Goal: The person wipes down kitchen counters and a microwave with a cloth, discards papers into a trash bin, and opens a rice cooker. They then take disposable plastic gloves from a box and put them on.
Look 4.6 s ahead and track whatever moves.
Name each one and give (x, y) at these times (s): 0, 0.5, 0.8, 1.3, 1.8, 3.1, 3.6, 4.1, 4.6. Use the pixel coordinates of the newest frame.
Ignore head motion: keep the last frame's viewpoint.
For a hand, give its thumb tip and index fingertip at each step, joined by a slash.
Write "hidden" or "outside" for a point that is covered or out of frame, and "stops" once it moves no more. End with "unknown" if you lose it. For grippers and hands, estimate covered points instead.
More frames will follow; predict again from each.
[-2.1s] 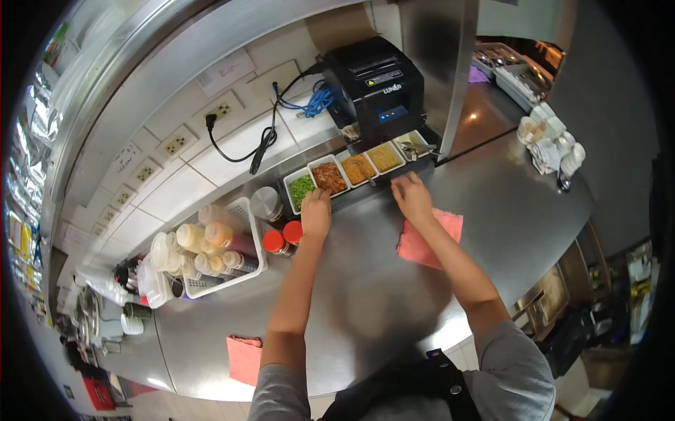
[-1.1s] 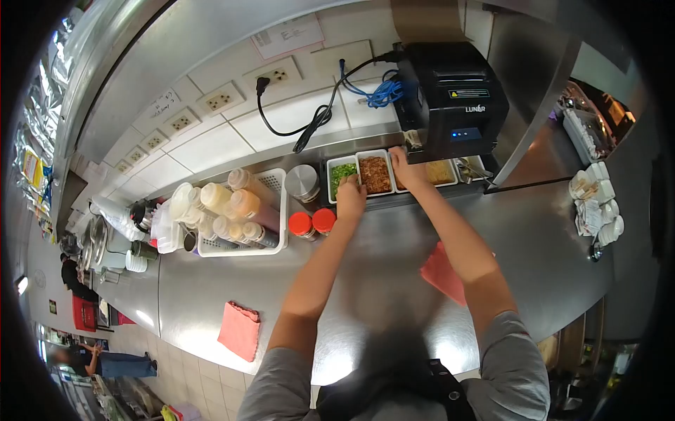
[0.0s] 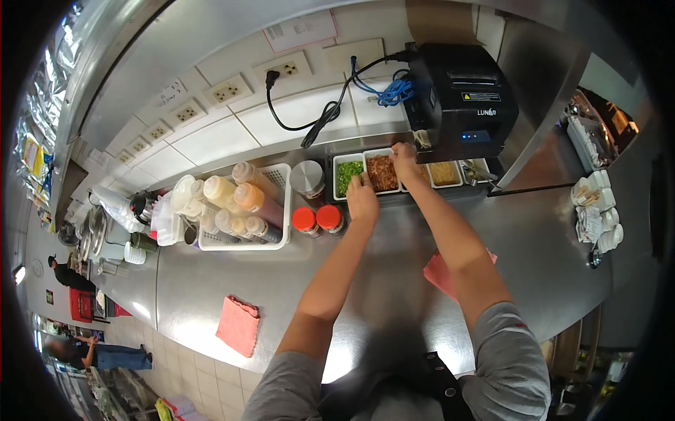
pink cloth with dark-stitched edge: (238, 325) (238, 325) (236, 325) (247, 291) (246, 293) (278, 325) (286, 329) (358, 326) (358, 327)
pink cloth: (449, 275) (460, 259) (439, 239) (323, 297) (336, 298) (336, 298) (354, 275) (507, 239) (554, 254)
left hand: (369, 184)/(362, 170) (277, 302)/(275, 289) (241, 319)/(230, 305) (265, 280)/(251, 263) (266, 285)/(255, 266) (294, 317)/(279, 300) (302, 327)/(291, 307) (370, 320)/(357, 300) unknown
right hand: (392, 151)/(393, 143) (448, 265)/(455, 245) (422, 247)/(430, 225) (271, 319)/(276, 289) unknown

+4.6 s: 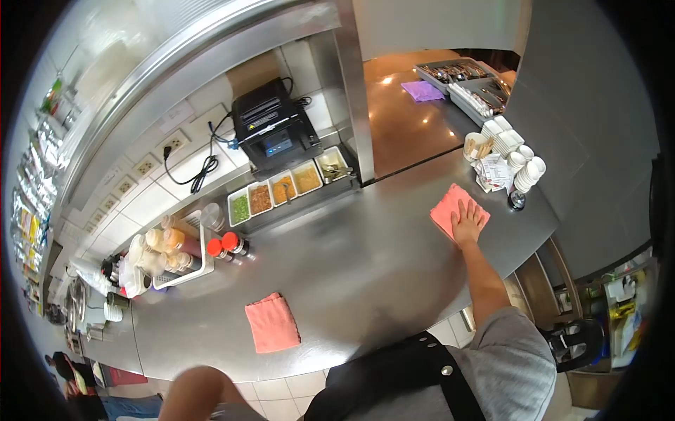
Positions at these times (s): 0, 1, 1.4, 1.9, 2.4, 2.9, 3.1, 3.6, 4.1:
pink cloth: (459, 214) (433, 265) (481, 256) (479, 227) (402, 265) (483, 261) stops
bunch of paper receipts: (491, 172) (491, 172) (491, 172) (491, 172) (491, 172) (491, 172) (489, 171) (479, 199) (477, 296)
right hand: (452, 212)/(460, 198) (427, 268)/(431, 248) (477, 258)/(484, 240) (463, 226)/(476, 209) (393, 290)/(393, 267) (489, 202)/(494, 192) (492, 164)/(496, 160) (493, 185)/(490, 190) (505, 281)/(496, 285)

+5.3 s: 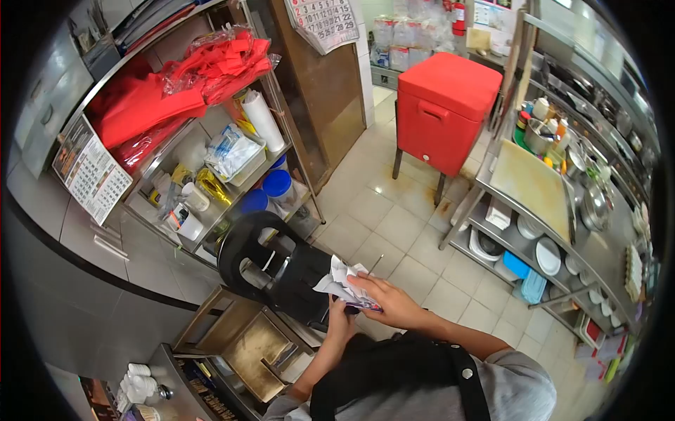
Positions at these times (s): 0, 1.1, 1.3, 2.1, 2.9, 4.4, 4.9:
bunch of paper receipts: (347, 284) (355, 91) (349, 85) (390, 60) (425, 63) (447, 91) (447, 91)
receipt spike with round black base: (353, 306) (358, 99) (352, 89) (385, 56) (415, 57) (411, 63) (413, 78)
left hand: (343, 292)/(344, 276) (356, 92)/(352, 90) (350, 82)/(347, 82) (387, 50)/(386, 54) (417, 52)/(414, 58) (415, 63)/(415, 66) (411, 78)/(414, 82)
right hand: (362, 308)/(351, 278) (363, 83)/(361, 70) (359, 76)/(353, 65) (397, 54)/(394, 45) (429, 57)/(429, 50) (439, 82)/(440, 84) (398, 105)/(399, 109)

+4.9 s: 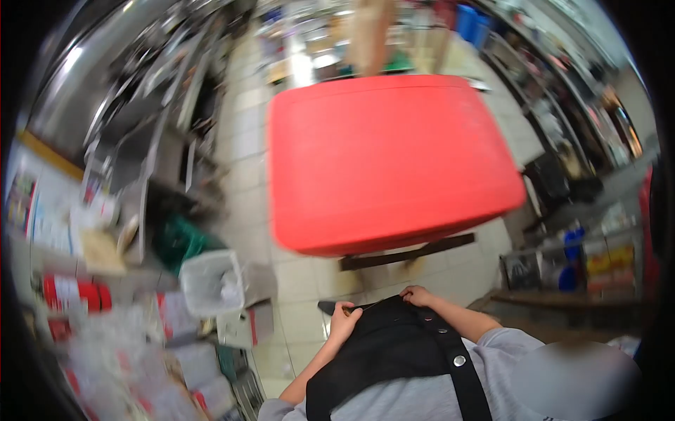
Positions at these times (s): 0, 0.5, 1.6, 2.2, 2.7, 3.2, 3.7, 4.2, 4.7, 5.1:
pink cloth with dark-stitched edge: hidden (555, 64) (555, 64) (555, 64) (555, 64) (555, 64) (555, 64) (556, 65) (562, 83) (578, 93)
receipt spike with round black base: (347, 309) (495, 252) (557, 123) (550, 84) (556, 73) (563, 73) (569, 86) (578, 96) stops
left hand: (360, 306)/(351, 302) (501, 237)/(498, 238) (487, 155)/(481, 155) (485, 101)/(479, 102) (511, 85)/(507, 86) (496, 83)/(494, 84) (548, 55)/(549, 57) (556, 66)/(558, 67) (565, 90)/(567, 89) (583, 107)/(585, 103)
right hand: (400, 295)/(398, 291) (525, 245)/(515, 233) (561, 116)/(559, 115) (553, 79)/(552, 79) (559, 69)/(558, 69) (566, 70)/(566, 71) (573, 84)/(572, 85) (586, 102)/(590, 106) (583, 111)/(588, 114) (609, 141)/(613, 144)

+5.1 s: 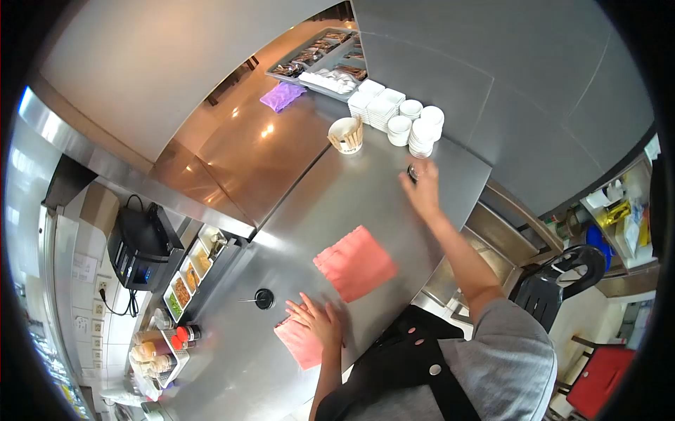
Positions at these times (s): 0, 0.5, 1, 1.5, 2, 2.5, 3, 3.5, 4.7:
chrome service bell: (413, 174) (413, 174) (429, 170) (463, 162) stops
white cup with wooden clothespins: (346, 135) (346, 135) (346, 135) (346, 135) (345, 132) (323, 129) (262, 228) (262, 228) (338, 135)
left hand: (330, 302)/(301, 292) (366, 282)/(351, 257) (376, 277)/(367, 255) (376, 281)/(363, 259) (345, 323)/(328, 309) (325, 348)/(309, 337) (324, 329)/(305, 318) (335, 356)/(317, 342) (334, 344)/(318, 332)
right hand: (400, 178)/(405, 160) (413, 151)/(427, 134) (423, 175)/(439, 162) (407, 168)/(415, 152) (340, 149)/(342, 140) (321, 138)/(327, 134) (304, 237)/(293, 226) unknown

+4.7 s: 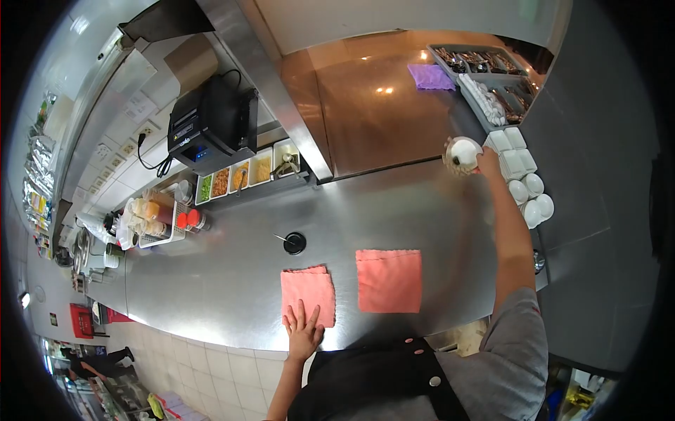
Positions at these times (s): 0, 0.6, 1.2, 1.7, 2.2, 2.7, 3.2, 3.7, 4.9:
pink cloth with dark-stitched edge: (308, 297) (305, 294) (307, 294) (296, 301) (278, 315) (257, 320) (191, 310) (149, 300) (127, 291)
receipt spike with round black base: (294, 243) (294, 243) (385, 273) (507, 253) (505, 258) (505, 258) hidden hidden hidden
white cup with wooden clothespins: (462, 155) (462, 134) stops
left hand: (323, 324)/(318, 305) (312, 300)/(298, 285) (386, 259)/(387, 257) (332, 291)/(328, 273) (304, 331)/(288, 312) (229, 389)/(217, 381) (187, 345)/(177, 334) (170, 297)/(165, 287) (150, 294)/(149, 283)
right hand: (478, 149)/(476, 144) (440, 178)/(446, 169) (392, 265)/(397, 247) (524, 237)/(523, 237) (333, 292)/(328, 275) (278, 310)/(274, 288) (216, 312)/(209, 292) (165, 275)/(168, 272) (148, 208)/(151, 199)

